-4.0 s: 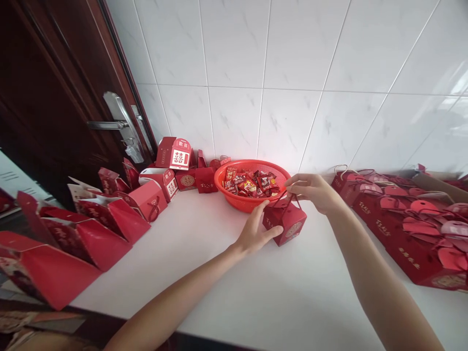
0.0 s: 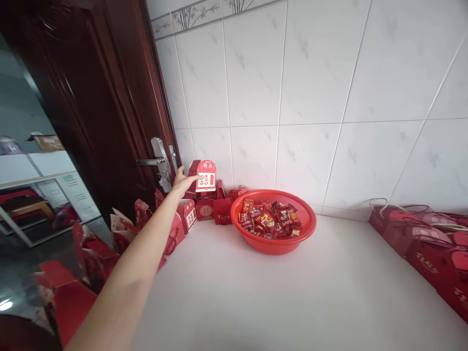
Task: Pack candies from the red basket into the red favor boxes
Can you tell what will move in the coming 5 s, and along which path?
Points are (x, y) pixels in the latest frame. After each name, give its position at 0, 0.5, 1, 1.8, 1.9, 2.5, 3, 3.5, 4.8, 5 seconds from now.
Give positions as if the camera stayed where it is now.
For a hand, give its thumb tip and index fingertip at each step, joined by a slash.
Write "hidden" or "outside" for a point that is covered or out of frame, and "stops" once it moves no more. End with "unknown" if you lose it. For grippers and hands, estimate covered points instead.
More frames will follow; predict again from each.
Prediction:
red favor box with white label and white interior: (203, 176) (273, 284) (282, 287) (270, 284) (271, 284) (276, 289) (277, 295) (280, 295) stops
left hand: (205, 178)/(186, 164) (242, 291)/(276, 224) (267, 303)/(287, 234) (267, 250)/(281, 236) (262, 247)/(278, 243) (277, 305)/(282, 253) (280, 328)/(287, 252) unknown

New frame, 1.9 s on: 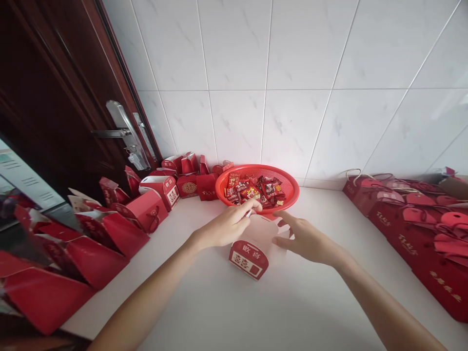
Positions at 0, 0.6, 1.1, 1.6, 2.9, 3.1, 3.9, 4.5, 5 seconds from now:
red favor box with white label and white interior: (255, 249) (260, 253) (261, 257) (263, 257) (265, 253) stops
left hand: (247, 218)/(262, 214) (261, 265)/(266, 222) (264, 282)/(271, 221) unknown
right hand: (274, 238)/(268, 222) (283, 244)/(272, 226) (285, 250)/(268, 227) (286, 253)/(268, 228) (268, 185)/(268, 186) (267, 188)/(267, 187) (269, 175)/(270, 182) (266, 186)/(269, 180) (269, 205)/(265, 198)

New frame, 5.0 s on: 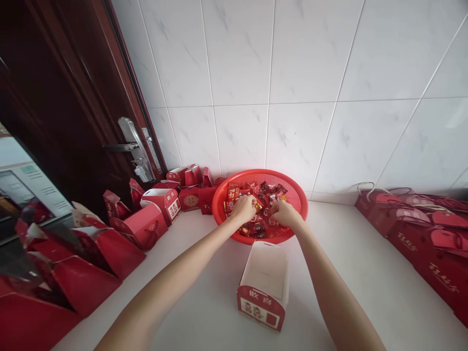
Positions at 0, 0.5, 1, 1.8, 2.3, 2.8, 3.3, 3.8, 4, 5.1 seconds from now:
red plastic basket of candies: (260, 207) (256, 207) (254, 207) (259, 204) (265, 202) (274, 198) (276, 195) (275, 195) (274, 194) (275, 185)
left hand: (250, 206)/(256, 202) (256, 223)/(257, 219) (261, 228)/(260, 228) (266, 227)/(266, 226) (266, 224)/(269, 225) (269, 213)/(275, 215) (254, 198)/(258, 194) (252, 195)/(254, 185) (254, 198)/(254, 186) (254, 199)/(250, 181)
right hand: (274, 221)/(269, 213) (276, 230)/(269, 224) (271, 228)/(268, 224) (272, 223)/(271, 222) (274, 222)/(272, 221) (276, 212)/(274, 214) (275, 196)/(274, 201) (280, 193)/(278, 198) (278, 195)/(277, 200) (277, 201)/(278, 205)

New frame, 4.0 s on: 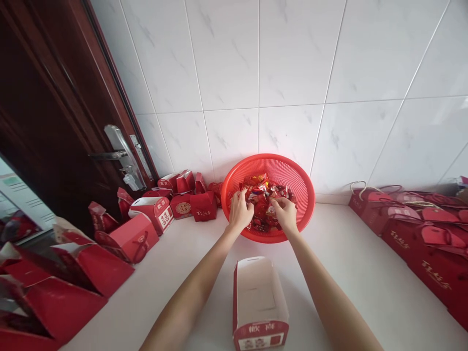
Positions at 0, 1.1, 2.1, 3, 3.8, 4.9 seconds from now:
handful of red and white wrapped candies: (271, 208) (273, 215) (287, 214) (292, 200) stops
left hand: (248, 203)/(247, 191) (248, 204)/(243, 186) (255, 208)/(256, 195) (263, 218)/(272, 218) (273, 207)/(277, 205) (251, 193)/(257, 193)
right hand: (272, 199)/(271, 204) (271, 205)/(272, 209) (281, 206)/(284, 211) (291, 198)/(292, 195) stops

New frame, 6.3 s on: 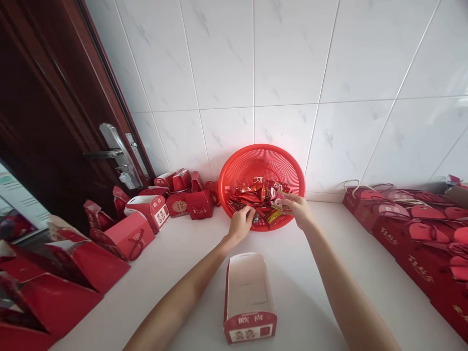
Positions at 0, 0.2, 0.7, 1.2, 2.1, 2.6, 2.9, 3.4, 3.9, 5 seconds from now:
handful of red and white wrapped candies: (278, 202) (278, 202) (278, 201) (277, 202) (271, 204) (261, 213) (258, 214) (256, 212) (257, 213) (269, 211)
red and white wrapped candy: hidden hidden hidden (242, 214) (250, 211) (251, 211) hidden hidden hidden hidden
left hand: (252, 210)/(256, 214) (251, 212)/(254, 217) (249, 218)/(254, 215) (244, 217)/(244, 213) (241, 209)/(249, 206) (246, 207)/(249, 205) (253, 210)/(253, 208) (254, 208)/(252, 207) (255, 212)/(255, 214) (241, 216)/(246, 210)
right hand: (277, 201)/(279, 200) (277, 201)/(278, 200) (278, 201)/(279, 200) (276, 201)/(278, 201) (269, 203)/(269, 201) (258, 212)/(257, 206) (255, 218)/(253, 210) (254, 219)/(254, 209) (256, 217)/(254, 207) (265, 209)/(263, 202)

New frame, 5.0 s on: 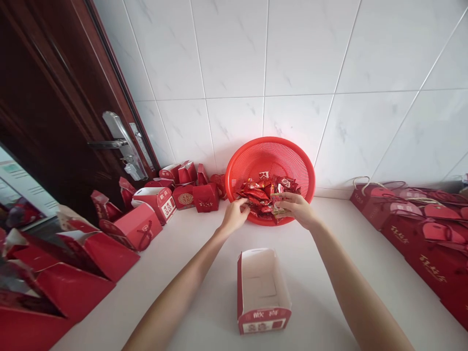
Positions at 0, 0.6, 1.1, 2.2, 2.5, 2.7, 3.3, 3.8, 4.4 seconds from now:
handful of red and white wrapped candies: (278, 206) (277, 206) (276, 199) (290, 196) (295, 194) (290, 202) (286, 228) (280, 234) (279, 233)
pink-red wrapped candy with white emblem: (246, 203) (241, 195) (255, 191) hidden hidden hidden hidden hidden hidden
left hand: (248, 210)/(253, 205) (242, 196)/(243, 195) (251, 195)/(248, 189) (242, 187)/(247, 184) (238, 198)/(245, 193) (236, 207)/(245, 200) (247, 210)/(250, 208) stops
right hand: (274, 204)/(271, 197) (273, 206)/(270, 198) (270, 201)/(268, 195) (286, 189)/(292, 188) (288, 189)/(294, 188) (285, 198)/(290, 195) (278, 230)/(279, 224) (272, 236)/(273, 230) (273, 235)/(274, 229)

